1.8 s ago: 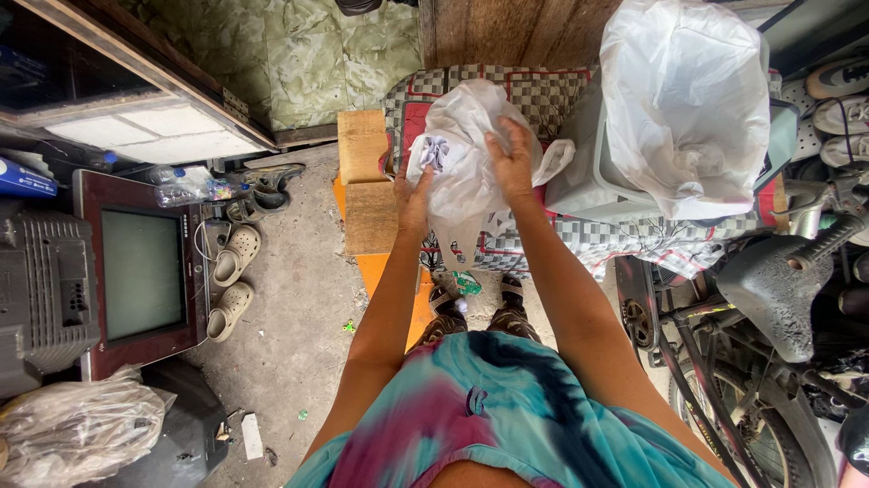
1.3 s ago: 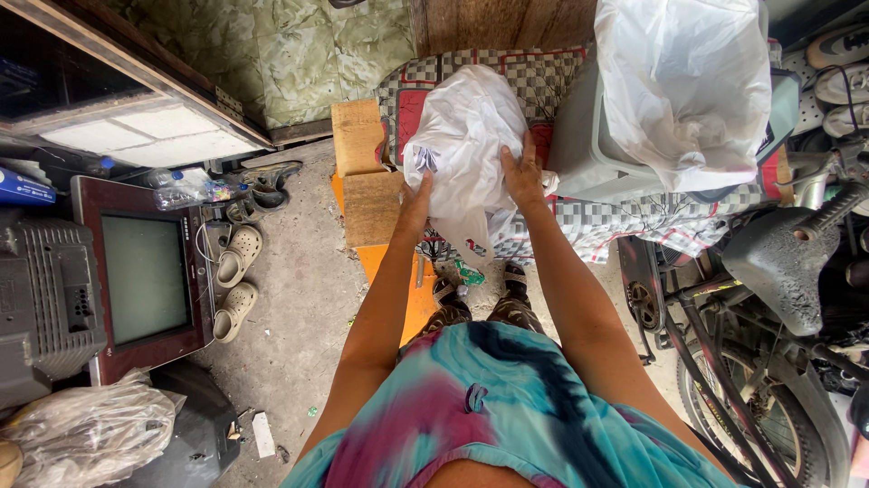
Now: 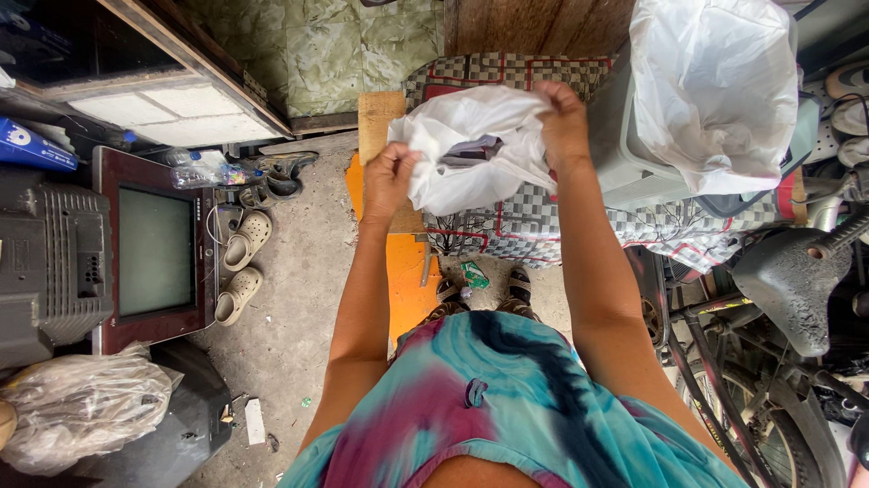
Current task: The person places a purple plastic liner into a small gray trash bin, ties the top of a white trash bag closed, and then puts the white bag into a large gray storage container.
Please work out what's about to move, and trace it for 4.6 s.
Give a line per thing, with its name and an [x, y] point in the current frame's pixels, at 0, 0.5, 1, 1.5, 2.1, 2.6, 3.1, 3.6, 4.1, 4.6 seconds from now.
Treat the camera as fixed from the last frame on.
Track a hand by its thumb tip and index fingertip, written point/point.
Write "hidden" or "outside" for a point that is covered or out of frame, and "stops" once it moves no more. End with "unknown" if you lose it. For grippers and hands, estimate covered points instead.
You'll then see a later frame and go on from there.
small filled white plastic bag: [472, 152] [462, 143] [464, 140] [457, 134] [470, 113] [472, 114] [475, 116] [476, 118] [468, 121] [468, 116]
left hand: [426, 159]/[421, 158] [368, 137]/[377, 140] [421, 154]/[414, 137] [381, 119]/[385, 103] [400, 94]/[396, 82] [433, 86]/[437, 75] [456, 78]/[433, 41] [455, 88]/[442, 79] [442, 96]/[433, 80] [435, 80]/[421, 59]
right hand: [536, 113]/[533, 86] [523, 111]/[553, 73] [542, 127]/[550, 101] [521, 95]/[576, 59] [535, 34]/[527, 26] [486, 64]/[487, 57] [488, 67]/[484, 62] [492, 17]/[490, 31] [468, 44]/[467, 36] [484, 62]/[478, 32]

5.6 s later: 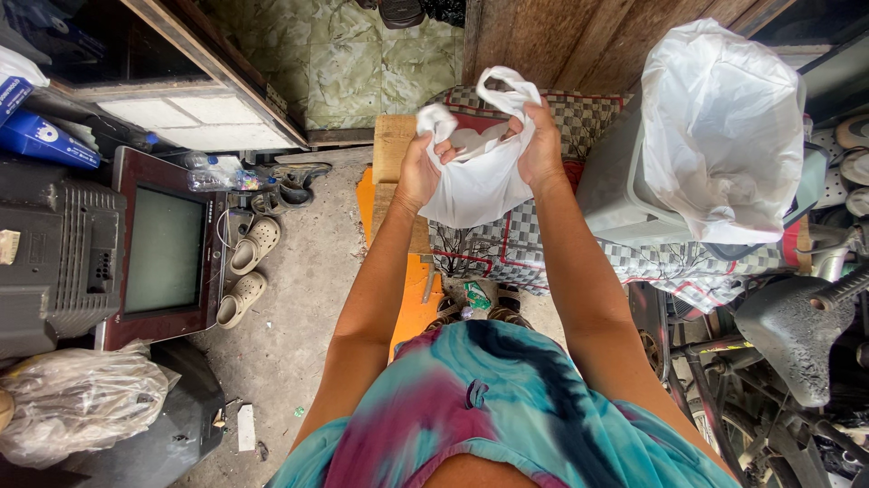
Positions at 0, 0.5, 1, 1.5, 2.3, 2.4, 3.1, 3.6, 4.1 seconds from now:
left hand: [428, 131]/[442, 123] [464, 121]/[447, 89] [464, 116]/[466, 126] [484, 144]/[458, 131] [458, 128]/[454, 120] [462, 127]/[456, 122] [440, 124]/[441, 115] [443, 134]/[437, 118] [417, 118]/[425, 122]
right hand: [529, 106]/[521, 94] [508, 105]/[501, 104] [487, 134]/[489, 99] [490, 101]/[489, 106] [498, 135]/[490, 137] [497, 129]/[490, 133] [482, 131]/[476, 127] [476, 139]/[472, 131] [492, 122]/[485, 127]

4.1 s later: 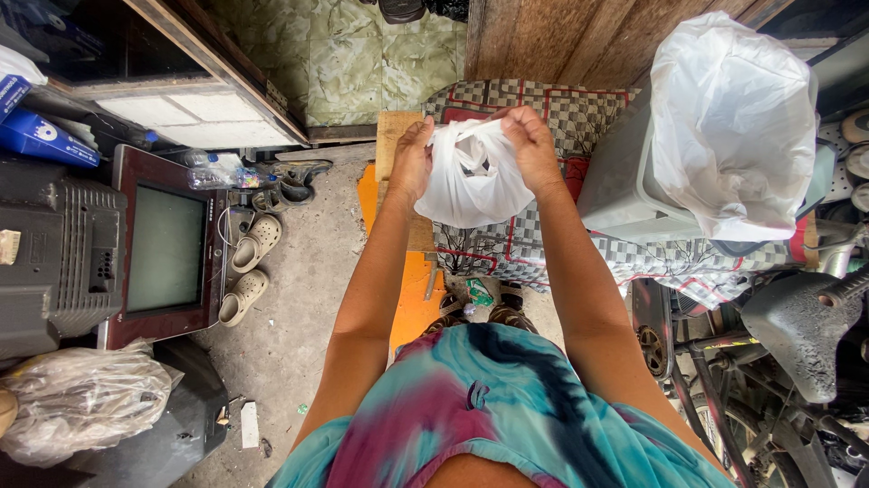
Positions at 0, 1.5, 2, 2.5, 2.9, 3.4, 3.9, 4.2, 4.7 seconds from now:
small filled white plastic bag: [472, 176] [467, 166] [485, 165] [452, 169] stops
gray plastic trash bin: [649, 174] [649, 174] [649, 174] [649, 174] [649, 174] [649, 174] [665, 166] [662, 142] [654, 102]
large white plastic liner bag: [735, 126] [735, 126] [735, 126] [735, 126] [735, 126] [735, 126] [735, 126] [749, 109] [736, 76]
left hand: [428, 119]/[436, 122] [432, 183]/[429, 163] [484, 153]/[464, 127] [645, 146]/[642, 120] [602, 128]/[604, 110] [651, 126]/[653, 106] [744, 128]/[707, 90] [713, 131]/[700, 91] [703, 125]/[671, 86]
right hand: [505, 122]/[498, 127] [509, 134]/[514, 126] [596, 153]/[616, 134] [647, 198]/[664, 166] [648, 200]/[668, 166] [743, 209]/[777, 186] [863, 184]/outside [856, 158]/outside outside

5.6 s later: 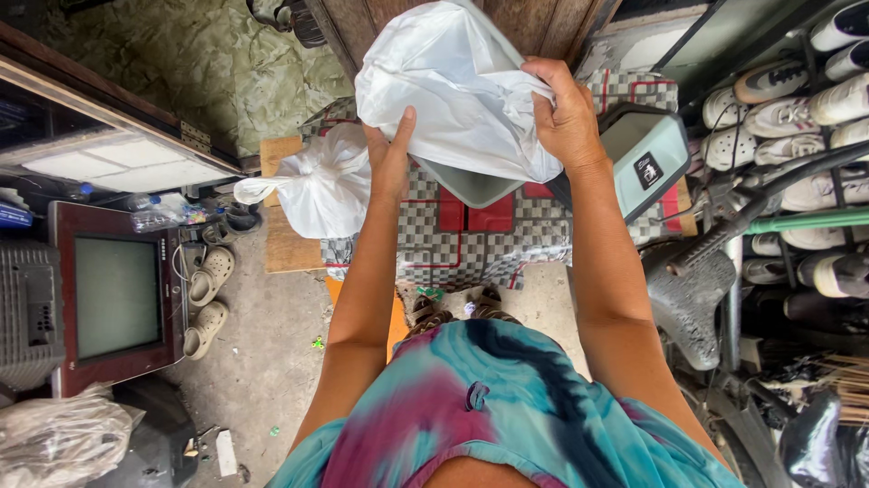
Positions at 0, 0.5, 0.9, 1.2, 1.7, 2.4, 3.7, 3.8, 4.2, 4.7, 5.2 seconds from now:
gray plastic trash bin: [470, 111] [458, 118] [456, 120] [463, 129] [455, 158] [458, 177] [462, 167] stops
large white plastic liner bag: [455, 95] [435, 146] [430, 161] [431, 194] [423, 227] [428, 239] [443, 235] [442, 235] [438, 239] stops
left hand: [410, 116]/[376, 97] [380, 160]/[362, 142] [386, 171]/[370, 153] [398, 191]/[385, 173] [389, 216]/[381, 203] [384, 252]/[360, 221] [412, 241]/[389, 218] [412, 242]/[393, 217] [392, 243]/[391, 236] [414, 246]/[401, 209] [402, 235]/[404, 229]
right hand: [534, 93]/[529, 66] [516, 152]/[521, 137] [511, 170]/[509, 153] [503, 195]/[497, 184] [488, 230]/[486, 217] [485, 253]/[515, 245] [456, 250]/[491, 221] [458, 246]/[479, 223] [486, 245]/[488, 241] [458, 246]/[463, 241] [461, 251]/[482, 250]

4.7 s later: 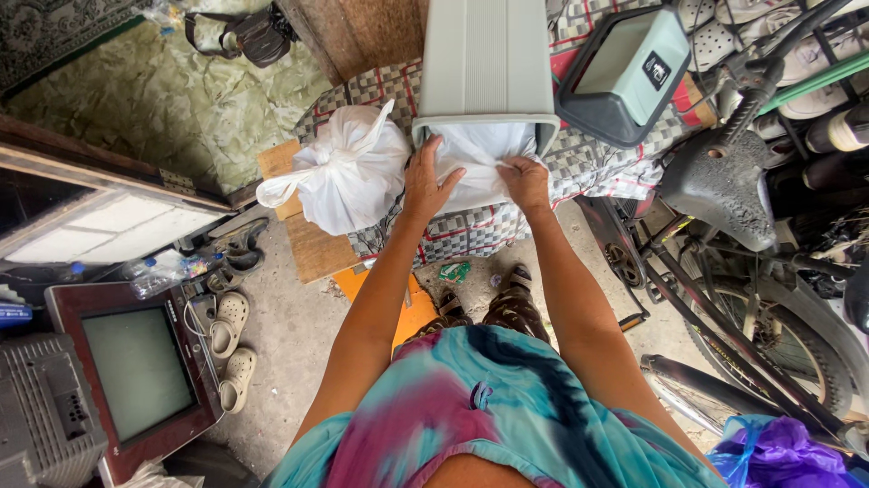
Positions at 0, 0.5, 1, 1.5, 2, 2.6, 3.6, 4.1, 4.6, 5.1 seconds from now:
large white plastic liner bag: [479, 164] [475, 168] [475, 168] [484, 172] [481, 175] [483, 185] [478, 189] [475, 195] [482, 200] [471, 213]
left hand: [464, 170]/[442, 136] [440, 178]/[441, 171] [451, 188]/[445, 174] [454, 192]/[451, 190] [457, 181]/[447, 188] [450, 192]/[437, 186] [434, 165]/[433, 160] [439, 163]/[416, 140] [435, 169]/[426, 140] [450, 148]/[439, 130]
right hand: [500, 167]/[503, 161] [507, 165]/[528, 156] [516, 170]/[527, 160] [518, 164]/[539, 161] [532, 169]/[536, 170] [524, 162]/[535, 158] [548, 159]/[548, 165] [516, 150]/[519, 150] [532, 156]/[535, 153] [501, 153]/[530, 133]

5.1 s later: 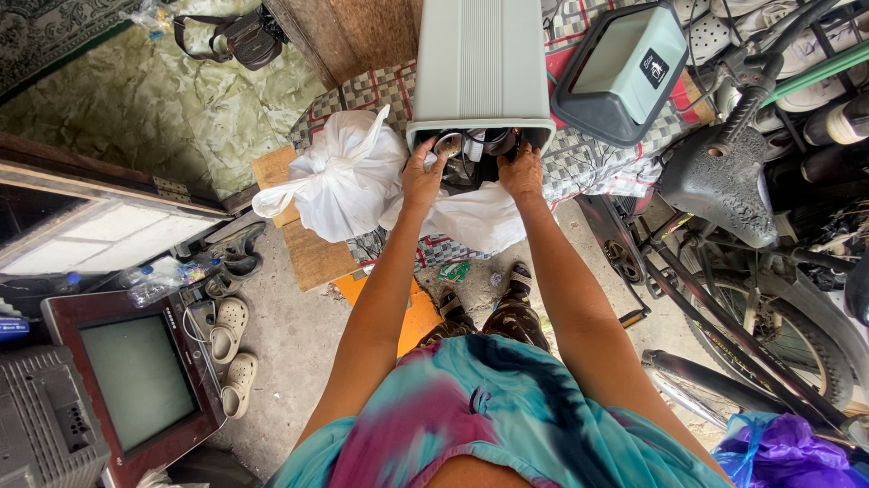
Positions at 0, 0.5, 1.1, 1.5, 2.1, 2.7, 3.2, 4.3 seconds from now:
large white plastic liner bag: [468, 217] [469, 214] [470, 216] [468, 220] [474, 236] [472, 240] [475, 240] [482, 233]
left hand: [447, 152]/[435, 134] [426, 169]/[434, 145] [441, 157]/[437, 170] [441, 168]/[413, 150] [438, 190]/[436, 176] [450, 171]/[414, 158] [437, 192]/[424, 174] [435, 185]/[427, 161]
right hand: [498, 156]/[527, 135] [505, 148]/[506, 137] [501, 141]/[506, 137] [506, 138]/[519, 131] [493, 168]/[514, 142] [482, 142]/[526, 122] [495, 162]/[512, 140] [531, 127]/[545, 135]

